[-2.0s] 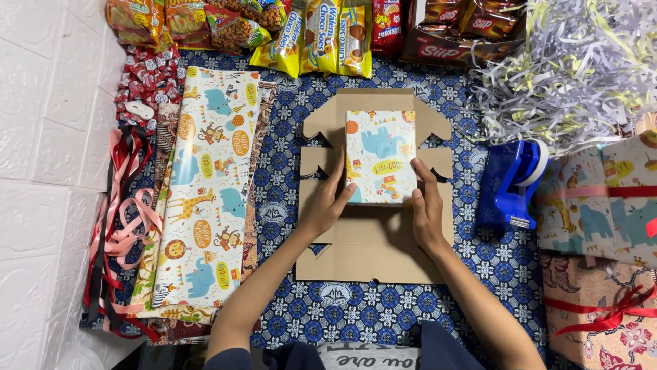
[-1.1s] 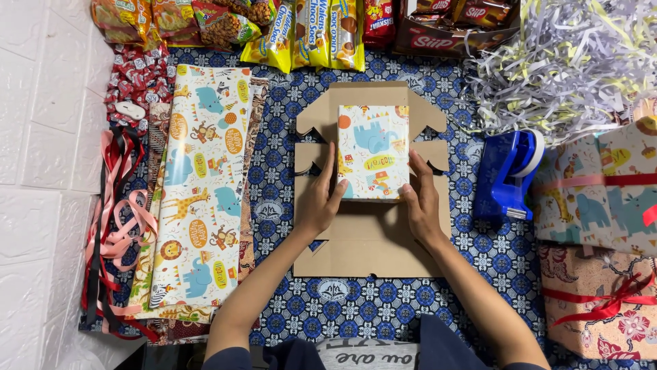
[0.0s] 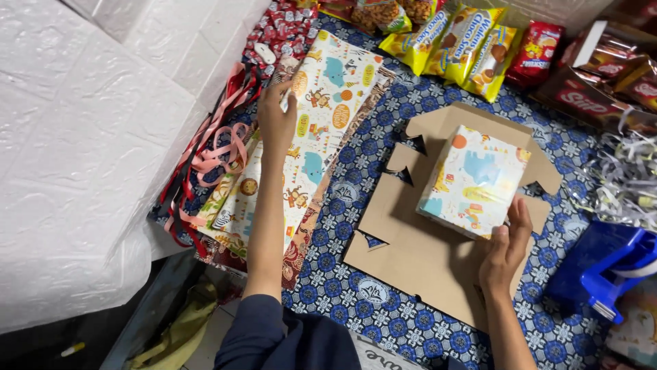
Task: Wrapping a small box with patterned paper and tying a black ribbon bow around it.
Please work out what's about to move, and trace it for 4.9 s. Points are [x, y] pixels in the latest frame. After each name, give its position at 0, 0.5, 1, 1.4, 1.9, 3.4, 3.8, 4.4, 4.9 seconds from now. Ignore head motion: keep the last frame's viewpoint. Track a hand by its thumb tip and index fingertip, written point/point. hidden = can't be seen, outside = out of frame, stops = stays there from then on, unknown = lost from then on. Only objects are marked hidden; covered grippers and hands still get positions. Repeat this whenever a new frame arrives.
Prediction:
small box wrapped in animal-print paper: [475, 182] [475, 182] [475, 182] [475, 182] [475, 182] [460, 176] [459, 181] [472, 139] [468, 176]
black ribbon: hidden [202, 118] [206, 79] [423, 165] [466, 210] [511, 112] [520, 119] [495, 176] [511, 191]
left hand: [294, 96]/[294, 83] [227, 68]/[237, 67] outside [453, 195]/[477, 192] [468, 205]/[487, 192] [437, 120]/[447, 117] [446, 137]/[452, 145] [481, 144]/[436, 154] [437, 171]/[407, 193]
right hand: [503, 226]/[522, 199] [488, 217]/[506, 190] [490, 216]/[502, 188] [489, 218]/[524, 183] [499, 228]/[496, 241] [522, 156]/[506, 151] [530, 160]/[520, 154] [490, 177]/[478, 182] [538, 203]/[522, 198]

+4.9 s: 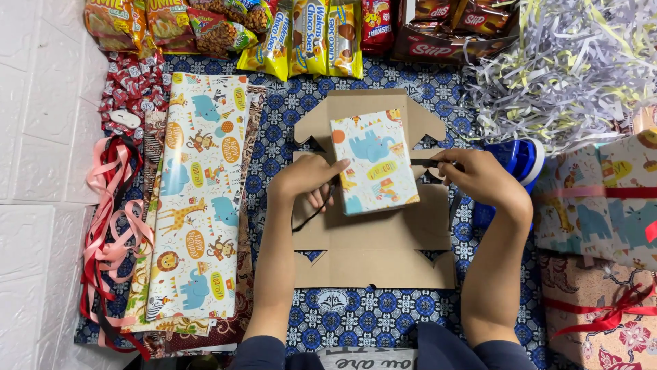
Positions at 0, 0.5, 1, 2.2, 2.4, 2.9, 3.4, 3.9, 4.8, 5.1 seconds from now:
black ribbon: [419, 162] [426, 172] [424, 166] [373, 109] [376, 113] [392, 135] [383, 138] [385, 132] [382, 156] [382, 158]
left hand: [347, 166]/[331, 193] [302, 152]/[299, 176] [255, 144]/[268, 166] [399, 133]/[393, 78] [370, 96]/[395, 93] [386, 120]/[379, 161] [340, 89]/[372, 135] [346, 107]/[368, 152] [280, 122]/[282, 164] [257, 117]/[236, 105]
right hand: [445, 166]/[433, 164] [489, 171]/[480, 169] [494, 161]/[471, 143] [397, 102]/[389, 108] [382, 111]/[391, 99] [397, 126]/[381, 115] [388, 145]/[373, 149] [406, 137]/[385, 129] [489, 134]/[482, 142] [487, 130]/[490, 109]

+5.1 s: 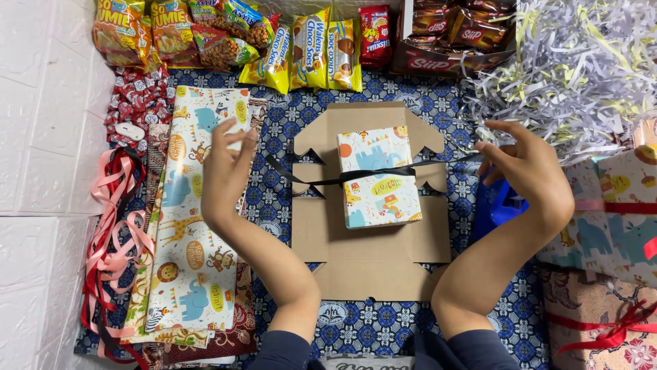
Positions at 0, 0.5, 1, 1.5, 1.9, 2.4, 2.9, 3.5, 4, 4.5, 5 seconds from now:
small box wrapped in animal-print paper: [379, 177] [379, 177] [379, 177] [376, 175] [376, 180] [380, 174] [378, 175] [374, 194] stops
black ribbon: [378, 172] [381, 169] [379, 164] [377, 165] [378, 178] [381, 169] [381, 172] [379, 170] [377, 167] [373, 176] [373, 185]
left hand: [253, 133]/[234, 120] [365, 176]/[358, 168] [359, 163]/[355, 161] [370, 165]/[360, 175] [363, 170]/[356, 186] [371, 171]/[368, 173] [367, 169]/[359, 177] [366, 168]/[359, 179] [372, 158]/[369, 169] [355, 156]/[360, 171] [356, 176]/[367, 175]
right hand: [480, 144]/[484, 123] [410, 166]/[412, 150] [396, 167]/[405, 165] [388, 165]/[387, 169] [396, 174]/[402, 186] [395, 168]/[394, 171] [396, 168]/[400, 176] [393, 148]/[389, 160] [388, 162]/[378, 166] [385, 171]/[374, 172] [389, 183]/[378, 179]

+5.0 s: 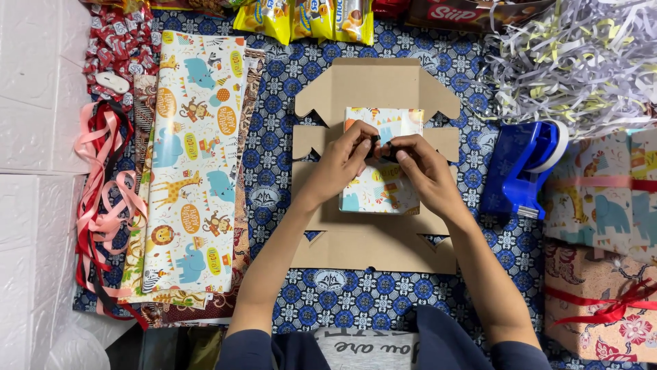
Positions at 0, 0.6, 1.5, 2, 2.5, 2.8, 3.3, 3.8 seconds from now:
left hand: [364, 142]/[376, 140] [371, 149]/[387, 143] [369, 154]/[386, 135] [392, 160]/[385, 148] [379, 139]/[375, 143] [379, 140]/[374, 144] [390, 147]/[385, 148] [385, 147]/[388, 148]
right hand: [401, 151]/[388, 146] [394, 159]/[381, 151] [391, 156]/[394, 137] [397, 152]/[395, 147] [381, 158]/[381, 154] [383, 160]/[379, 156] [387, 151]/[387, 139] [391, 151]/[392, 144]

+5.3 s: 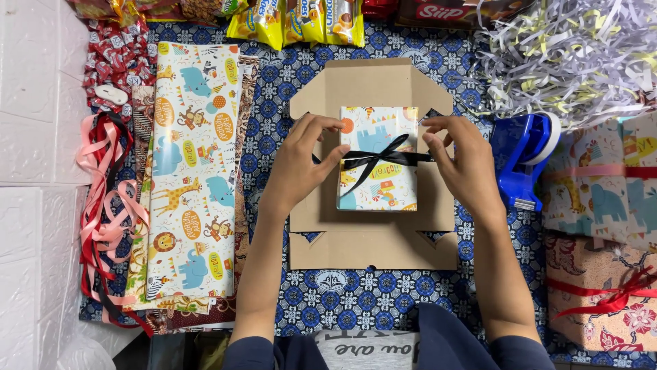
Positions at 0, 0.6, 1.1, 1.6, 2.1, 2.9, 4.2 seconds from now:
left hand: [351, 146]/[343, 129] [365, 170]/[352, 171] [370, 177]/[354, 173] [330, 161]/[321, 167] [313, 148]/[301, 127] [360, 145]/[359, 147] [374, 156]/[369, 158]
right hand: [428, 132]/[425, 123] [407, 154]/[408, 145] [401, 154]/[402, 151] [442, 138]/[443, 138] [461, 130]/[471, 98] [406, 149]/[405, 147] [384, 162]/[384, 158]

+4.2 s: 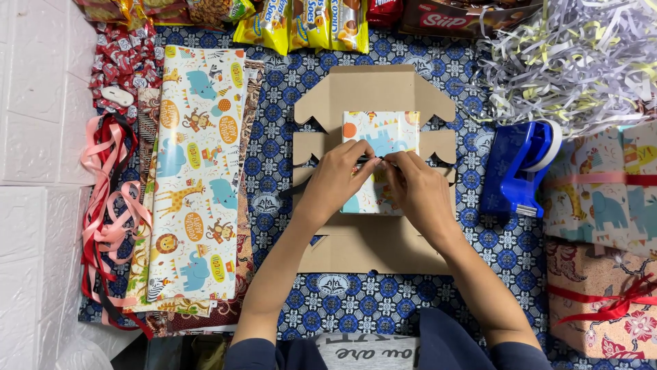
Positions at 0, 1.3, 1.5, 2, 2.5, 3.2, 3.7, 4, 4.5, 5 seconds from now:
left hand: [377, 160]/[372, 162] [372, 162]/[359, 169] [374, 160]/[362, 170] [373, 159]/[361, 168] [369, 159]/[366, 173] [356, 131]/[363, 154] [370, 153]/[384, 147] [364, 156]/[383, 153] [366, 156]/[384, 148] [374, 155]/[381, 141]
right hand: [387, 166]/[387, 162] [395, 162]/[403, 167] [397, 161]/[403, 170] [400, 155]/[393, 166] [379, 173]/[375, 171] [397, 161]/[383, 161] [397, 165]/[384, 157] [396, 165]/[378, 160] [391, 162]/[379, 157] [387, 160]/[386, 144]

